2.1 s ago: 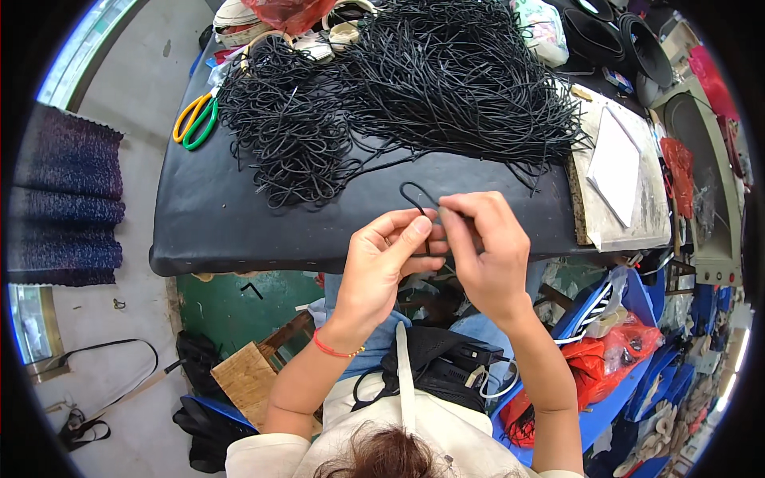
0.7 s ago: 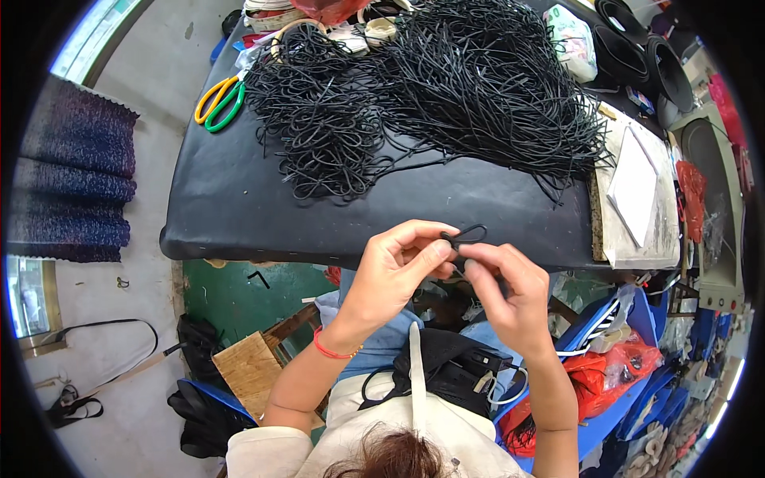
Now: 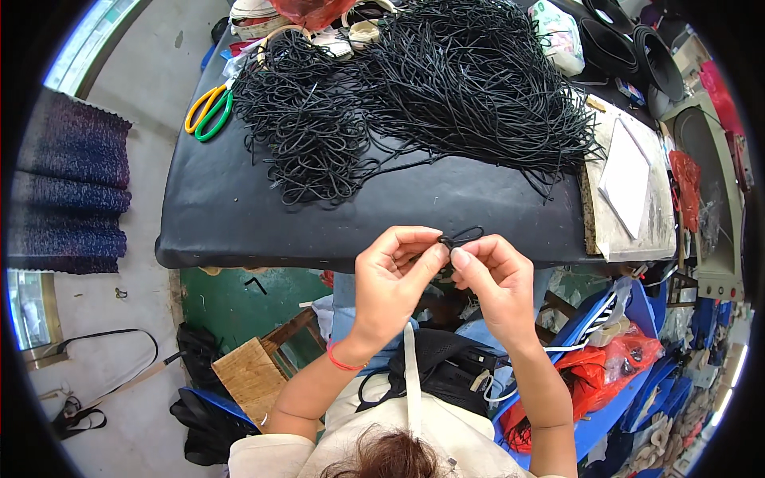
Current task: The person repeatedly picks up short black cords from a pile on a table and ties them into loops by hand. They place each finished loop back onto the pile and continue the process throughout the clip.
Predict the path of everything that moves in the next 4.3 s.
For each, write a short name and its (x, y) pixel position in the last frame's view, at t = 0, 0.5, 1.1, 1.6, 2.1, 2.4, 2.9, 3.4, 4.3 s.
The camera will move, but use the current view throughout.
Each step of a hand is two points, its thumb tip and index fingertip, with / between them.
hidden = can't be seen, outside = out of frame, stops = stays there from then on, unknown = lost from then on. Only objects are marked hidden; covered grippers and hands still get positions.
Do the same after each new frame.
short black cord: (454, 239) (451, 248) (465, 261) (467, 252) (457, 250) (458, 251) (467, 261) (472, 266) (466, 244)
left hand: (439, 250)/(435, 234) (447, 269)/(438, 241) (466, 274)/(465, 275) (462, 267)/(469, 264) (453, 258)/(456, 267) (455, 260)/(462, 266) (472, 272)/(472, 259) (467, 278)/(462, 273) (459, 255)/(458, 253)
right hand: (457, 259)/(455, 256) (457, 251)/(454, 246) (477, 227)/(467, 233) (497, 217)/(490, 218) (470, 263)/(462, 252) (479, 270)/(466, 253) (476, 243)/(471, 247) (487, 236)/(480, 244) (493, 228)/(481, 234)

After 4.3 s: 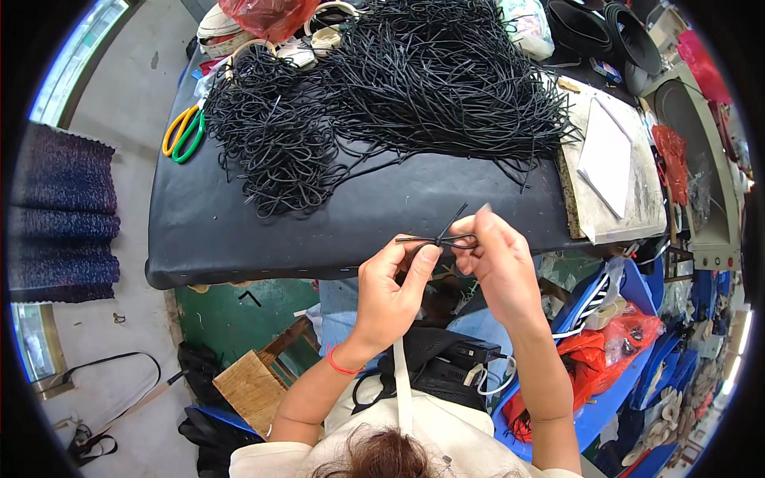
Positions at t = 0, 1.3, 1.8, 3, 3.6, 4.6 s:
left hand: (433, 252)/(433, 250) (421, 250)/(424, 248) (419, 242)/(420, 241) (416, 240)/(424, 232) (439, 246)/(452, 244) (435, 239)/(439, 233)
right hand: (465, 222)/(454, 229) (441, 243)/(438, 240) (444, 232)/(440, 230) (455, 233)/(444, 237) (452, 231)/(441, 230) (462, 236)/(456, 236)

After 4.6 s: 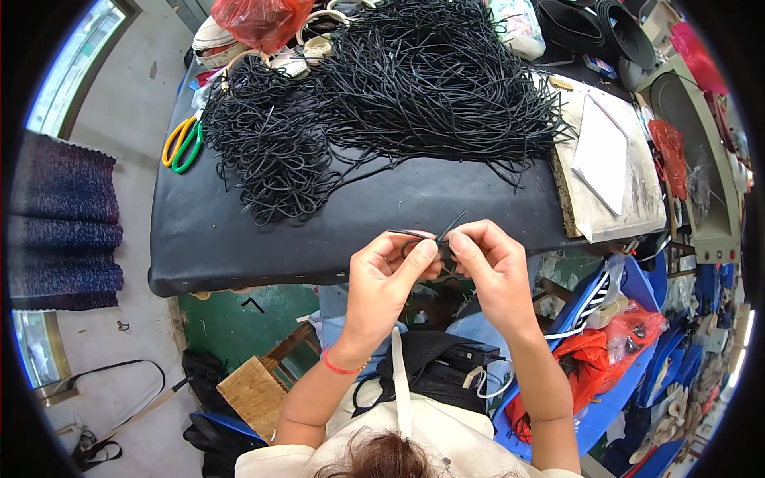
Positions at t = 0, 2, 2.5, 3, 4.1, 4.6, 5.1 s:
short black cord: (439, 241) hidden hidden hidden (425, 249) (424, 247) (406, 245)
left hand: (427, 243)/(432, 238) (247, 156)/(246, 149) (249, 165)/(245, 167) (249, 139)/(239, 142) (405, 258)/(406, 236) (416, 254)/(416, 243) (395, 249)/(396, 242)
right hand: (454, 240)/(449, 240) (444, 182)/(443, 177) (429, 219)/(428, 217) (421, 226)/(422, 225) (446, 250)/(436, 244) (435, 258)/(428, 247) (415, 258)/(407, 248)

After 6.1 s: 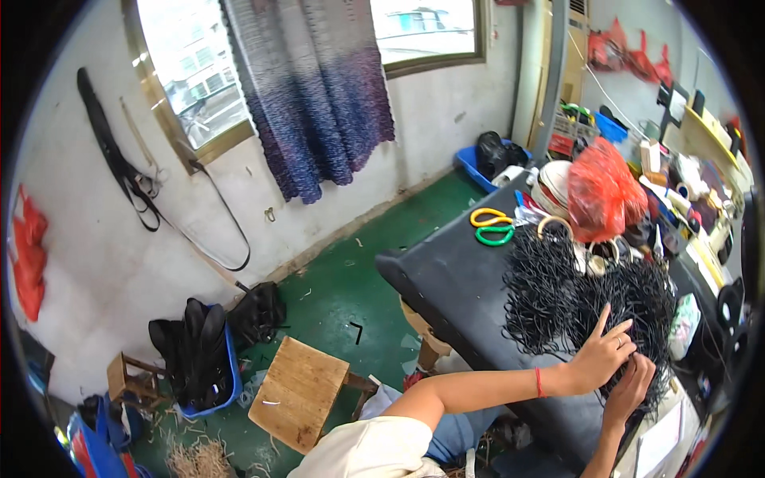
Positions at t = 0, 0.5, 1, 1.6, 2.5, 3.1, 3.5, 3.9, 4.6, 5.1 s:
short black cord: hidden hidden (587, 401) (569, 386) (566, 415) (566, 414) (564, 409) (554, 427) (558, 430) (554, 439)
left hand: (619, 359)/(630, 342) (582, 374)/(583, 371) (566, 410)/(564, 415) (565, 387)/(569, 391) (554, 417)/(557, 414) (560, 411)/(565, 408) (556, 416)/(562, 391) (546, 432)/(565, 404) (552, 431)/(552, 426) (545, 444)/(549, 443)
right hand: (633, 362)/(637, 355) (612, 380)/(616, 368) (614, 398)/(621, 398) (565, 414)/(575, 403) (582, 414)/(584, 411) (556, 429)/(556, 419) (566, 413)/(568, 417) (571, 414)/(564, 416) (571, 420)/(560, 431) (577, 419)/(565, 434)

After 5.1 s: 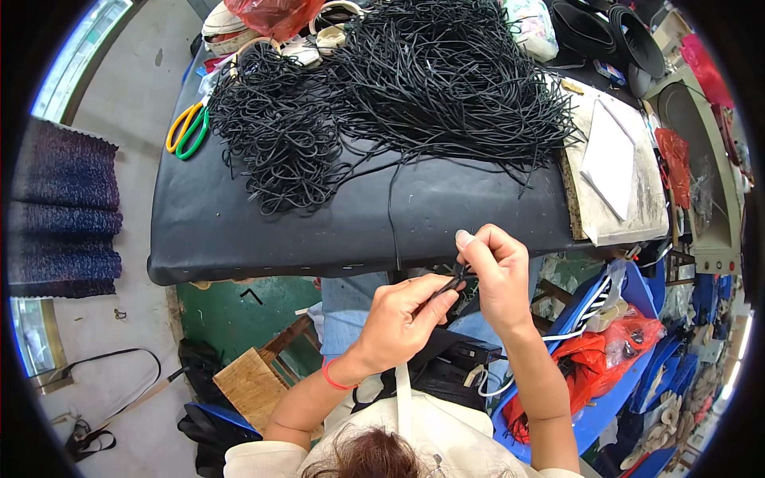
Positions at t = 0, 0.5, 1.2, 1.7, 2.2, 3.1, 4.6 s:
short black cord: (458, 277) (449, 248) (441, 248) hidden hidden hidden hidden
short black cord: (390, 213) (390, 213) (390, 213) (390, 213) hidden hidden (415, 220)
left hand: (451, 293)/(458, 282) (436, 250)/(443, 253) (395, 216)/(434, 240) (262, 119)/(251, 113) (415, 190)/(403, 161) (428, 262)/(432, 282) (409, 233)/(419, 222)
right hand: (463, 231)/(467, 259) (466, 245)/(459, 250) (489, 221)/(449, 242) (451, 160)/(452, 147) (432, 166)/(419, 144) (432, 252)/(427, 224) (438, 250)/(433, 232)

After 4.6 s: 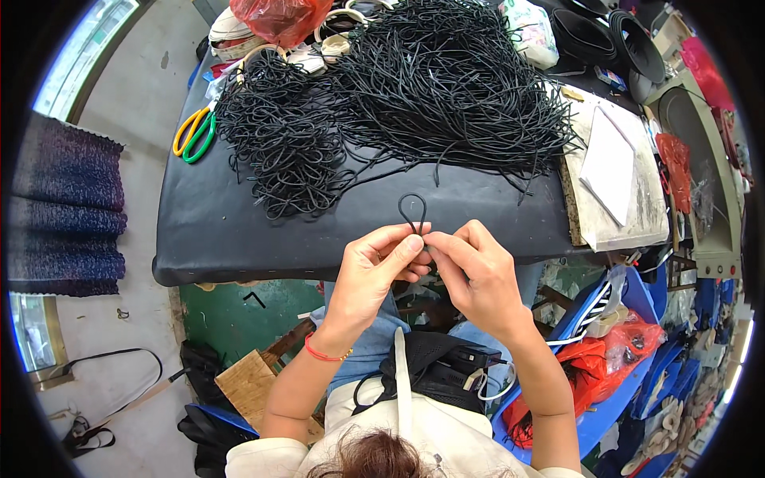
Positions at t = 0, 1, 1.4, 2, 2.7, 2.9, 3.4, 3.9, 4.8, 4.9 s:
short black cord: (417, 225) (442, 253) (430, 247) (433, 253) (432, 253) (431, 259) (448, 277) (441, 282) (445, 256) (446, 258)
left hand: (411, 238)/(421, 227) (424, 267)/(430, 252) (415, 248)/(429, 222) (424, 259)/(433, 244) (429, 273)/(420, 243) (429, 282)/(422, 248) (438, 285)/(438, 273) (436, 294)/(440, 288) (431, 267)/(436, 247) (432, 268)/(437, 250)
right hand: (439, 254)/(434, 236) (464, 232)/(461, 225) (444, 264)/(436, 253) (443, 292)/(428, 277) (439, 264)/(448, 248) (436, 272)/(443, 246) (469, 241)/(463, 248) (448, 263)/(454, 283) (461, 260)/(456, 262) (461, 260)/(456, 259)

